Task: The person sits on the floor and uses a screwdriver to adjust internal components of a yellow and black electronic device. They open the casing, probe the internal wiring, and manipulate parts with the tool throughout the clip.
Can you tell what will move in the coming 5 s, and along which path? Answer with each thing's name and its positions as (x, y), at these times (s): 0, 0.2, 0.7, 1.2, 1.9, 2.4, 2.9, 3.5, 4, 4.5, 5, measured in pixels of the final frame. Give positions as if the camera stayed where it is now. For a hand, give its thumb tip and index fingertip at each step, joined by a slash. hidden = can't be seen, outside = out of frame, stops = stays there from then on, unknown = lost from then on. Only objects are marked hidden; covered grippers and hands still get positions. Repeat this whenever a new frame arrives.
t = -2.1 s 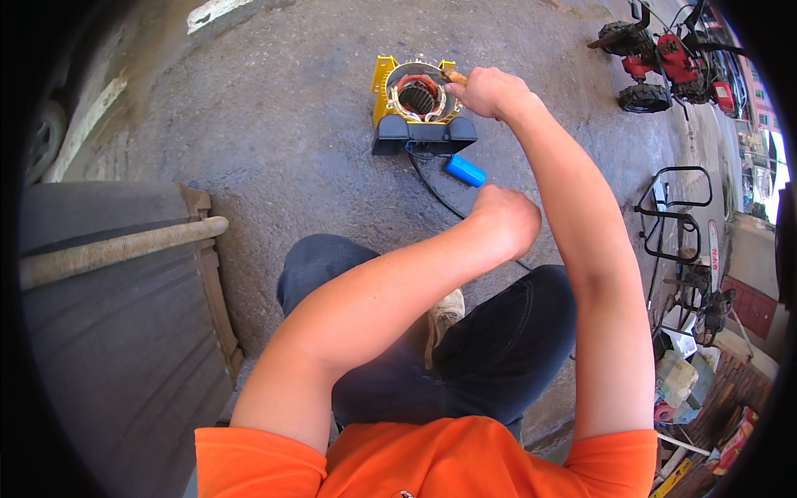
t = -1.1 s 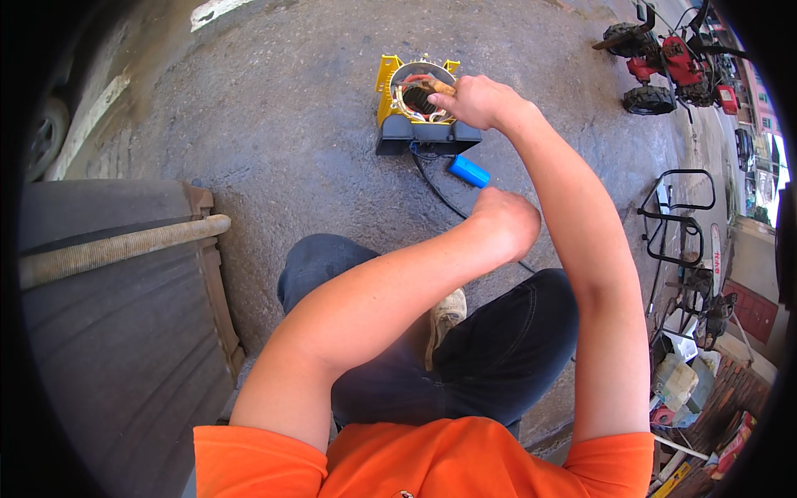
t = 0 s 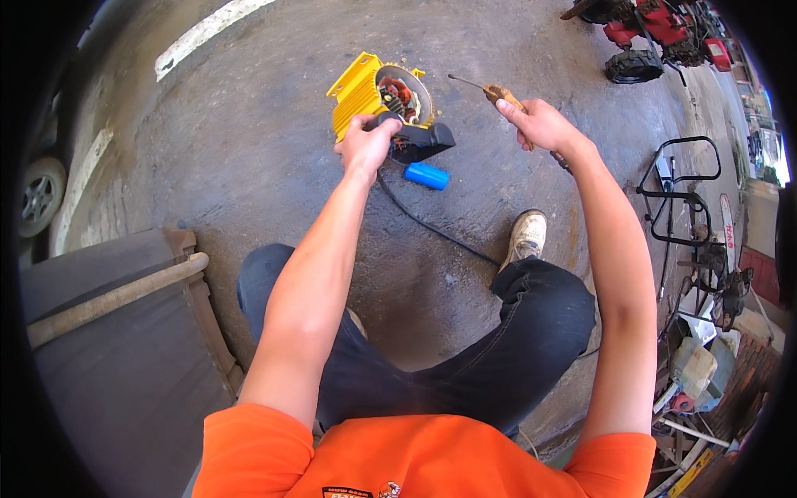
yellow and black motor housing: (386, 105) (404, 110) (428, 108) stops
orange air blow gun with metal nozzle: (503, 98) (511, 118) (487, 144) (474, 121) (489, 137) (476, 109) (494, 120) (496, 126) (494, 137) (486, 136) (486, 123)
left hand: (396, 127)/(370, 120) (445, 142)/(408, 127) (465, 147)/(424, 129) (459, 149)/(419, 130) (453, 150)/(412, 131) stops
right hand: (496, 105)/(519, 133) (510, 119)/(523, 145) (492, 138)/(499, 166) (477, 122)/(486, 146) (492, 129)/(500, 156) (476, 107)/(484, 136) (503, 108)/(495, 140) (506, 115)/(498, 148) (501, 124)/(500, 157) (487, 128)/(501, 156) (489, 119)/(498, 149)

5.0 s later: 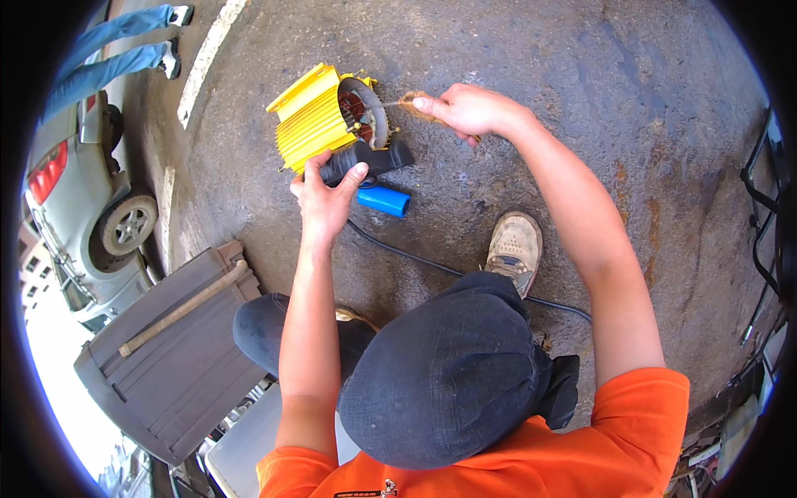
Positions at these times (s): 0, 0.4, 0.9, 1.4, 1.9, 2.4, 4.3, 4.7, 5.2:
orange air blow gun with metal nozzle: (421, 106) (412, 96) (415, 109) (424, 120) (418, 120) (406, 101) (407, 100) (425, 128) (428, 121)
left hand: (365, 170)/(322, 156) (365, 170)/(322, 156) (364, 171)/(321, 156) (362, 170)/(321, 156) (358, 172)/(320, 156) (356, 173)/(319, 156) (273, 203)/(255, 178) (247, 233)/(237, 219) (256, 220)/(249, 211)
right hand: (416, 103)/(460, 134) (411, 104)/(454, 131) (410, 107)/(459, 132) (414, 109)/(457, 137) (410, 110)/(453, 140) (399, 103)/(444, 137) (402, 95)/(437, 129) (421, 112)/(455, 149) (422, 115)/(463, 143)

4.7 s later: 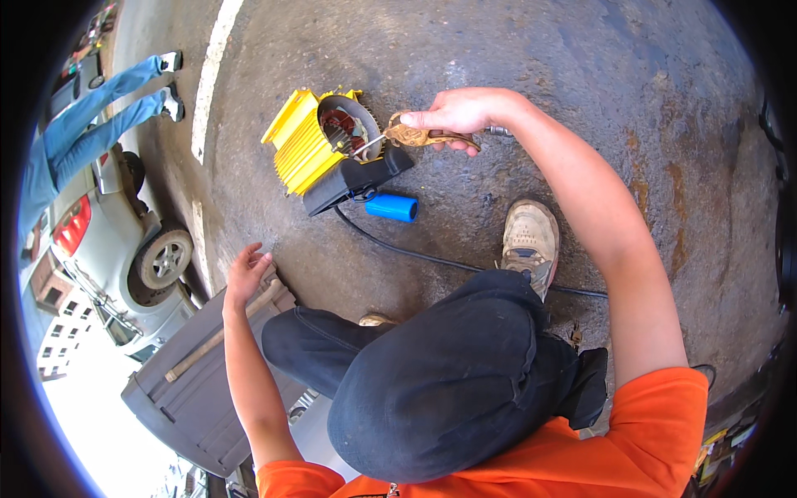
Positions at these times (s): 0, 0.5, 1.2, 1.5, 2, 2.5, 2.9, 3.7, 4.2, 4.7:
yellow and black motor housing: (331, 147) (331, 147) (331, 147) (331, 147) (331, 147) (331, 147) (331, 147) (328, 147) (330, 130) (335, 128)
orange air blow gun with metal nozzle: (408, 131) (412, 123) (416, 128) (410, 120) (389, 110) (405, 124) (416, 132) (441, 134) (455, 126) (454, 124)
left hand: (268, 256)/(258, 244) (273, 244)/(266, 236) (329, 207)/(317, 193) (331, 205)/(317, 194) (330, 205)/(318, 194) (331, 205)/(318, 194) (291, 179)/(280, 186) (283, 169)/(288, 175) (284, 150)/(281, 162) (284, 150)/(283, 162)
right hand: (398, 117)/(446, 145) (403, 118)/(455, 136) (404, 115)/(453, 145) (403, 108)/(449, 142) (380, 91)/(423, 126) (393, 107)/(439, 138) (406, 120)/(450, 149) (439, 116)/(465, 159) (452, 108)/(480, 151) (446, 110)/(481, 148)

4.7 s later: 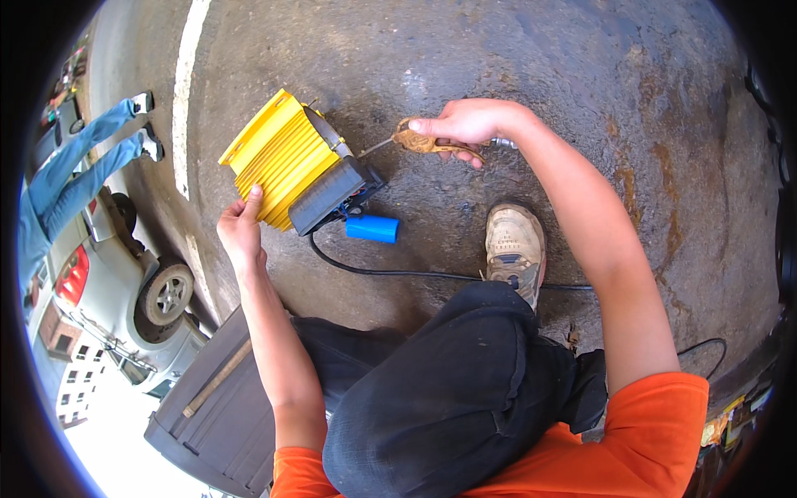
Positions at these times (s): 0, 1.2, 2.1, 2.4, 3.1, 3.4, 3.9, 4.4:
orange air blow gun with metal nozzle: (418, 137) (383, 121) (418, 136) (380, 124) (374, 120) (379, 129) stops
right hand: (407, 125)/(452, 156) (380, 101)/(404, 146) (409, 123)/(450, 156) (369, 123)/(417, 149) (367, 115)/(408, 143) (371, 126)/(422, 146) (368, 126)/(420, 145) (371, 137)/(428, 149)

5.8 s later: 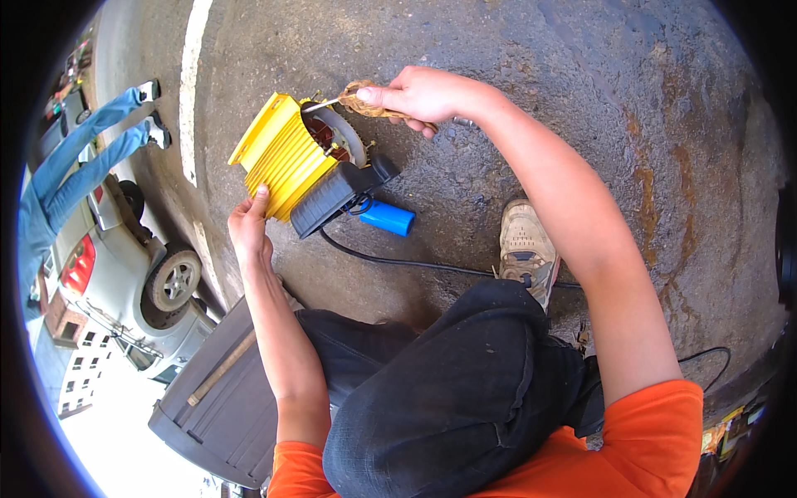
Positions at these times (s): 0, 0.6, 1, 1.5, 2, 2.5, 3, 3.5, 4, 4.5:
orange air blow gun with metal nozzle: (365, 100) (419, 125) (409, 123) (371, 93) (393, 116) (407, 119) (365, 127) (346, 138) (341, 139) (363, 130)
left hand: (261, 186)/(268, 194) (261, 186)/(268, 193) (261, 185)/(268, 193) (261, 186)/(268, 194) (261, 186)/(268, 195) (262, 187)/(266, 201) (267, 186)/(274, 202) (264, 192)/(272, 205) (261, 199)/(268, 210) (268, 196)/(276, 211)
right hand: (358, 97)/(409, 125) (409, 114)/(460, 143) (398, 121)/(453, 138) (361, 92)/(412, 116) (386, 103)/(434, 134) (396, 117)/(449, 136) (357, 135)/(410, 146) (347, 152)/(380, 147) (344, 151)/(369, 146) (354, 138)/(398, 136)

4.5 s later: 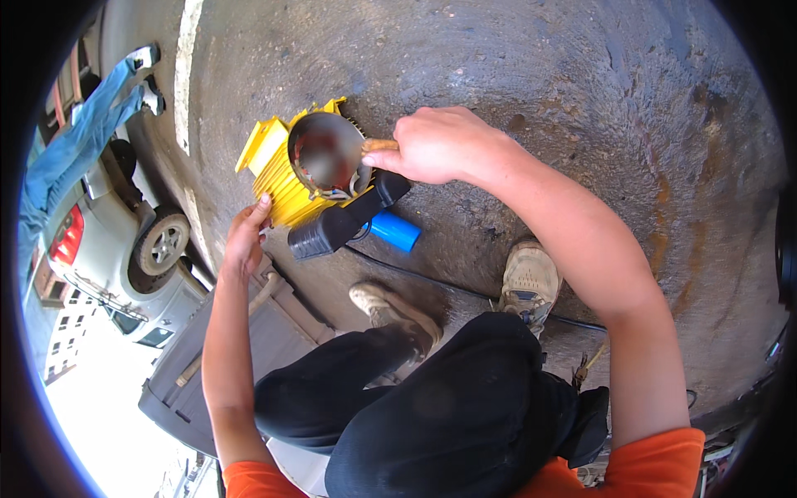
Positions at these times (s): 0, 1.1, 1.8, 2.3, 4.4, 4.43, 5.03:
yellow and black motor housing: (318, 174) (301, 186) (308, 180) (308, 181) (313, 179) (313, 179) hidden
orange air blow gun with metal nozzle: (379, 147) (372, 152) (356, 150) (360, 157) (420, 177) (417, 176) (380, 138)
left hand: (264, 196)/(273, 207) (322, 227)/(299, 188) (341, 243)/(304, 187) (340, 243)/(304, 186) (344, 236)/(304, 187) (343, 236)/(304, 187) unknown
right hand: (367, 159)/(417, 156) (362, 173)/(421, 161) (348, 176)/(400, 159) (350, 176)/(403, 163) (413, 169)/(462, 196) (411, 169)/(462, 195) (367, 153)/(426, 165)

